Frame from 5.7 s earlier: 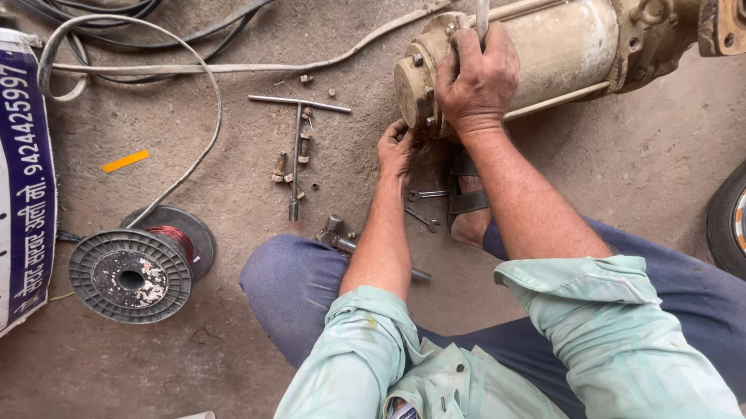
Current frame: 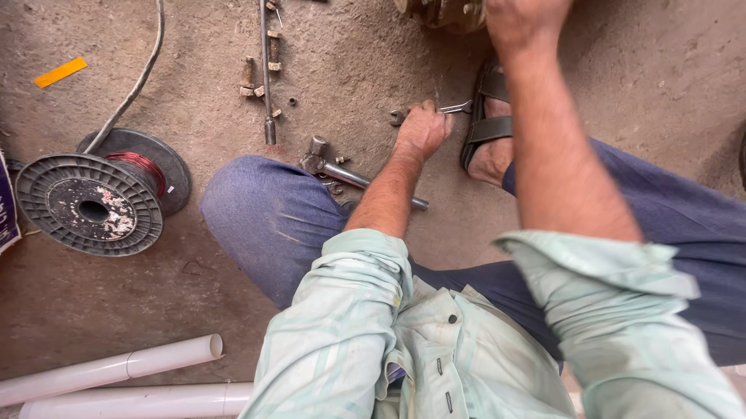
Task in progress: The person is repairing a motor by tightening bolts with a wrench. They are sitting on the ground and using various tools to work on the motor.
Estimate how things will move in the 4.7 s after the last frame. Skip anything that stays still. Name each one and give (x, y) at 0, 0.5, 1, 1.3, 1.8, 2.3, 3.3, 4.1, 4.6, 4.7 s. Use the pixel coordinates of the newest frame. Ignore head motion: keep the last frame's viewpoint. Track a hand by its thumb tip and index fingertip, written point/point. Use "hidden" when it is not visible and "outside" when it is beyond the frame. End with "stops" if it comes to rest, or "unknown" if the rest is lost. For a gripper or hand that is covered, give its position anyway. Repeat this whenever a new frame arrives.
steel open-ended wrench: (417, 120) (417, 131) (402, 64) (414, 56) (415, 48) (423, 64) (429, 68) (410, 57) (429, 71) (429, 69)
left hand: (442, 127)/(441, 119) (433, 123)/(430, 123) (409, 69)/(388, 28) (408, 35)/(397, 15) (406, 23)/(405, 9) (407, 18)/(404, 12) (403, 25)/(407, 21) (406, 24)/(404, 32) (408, 20)/(408, 25) (406, 20)/(408, 25)

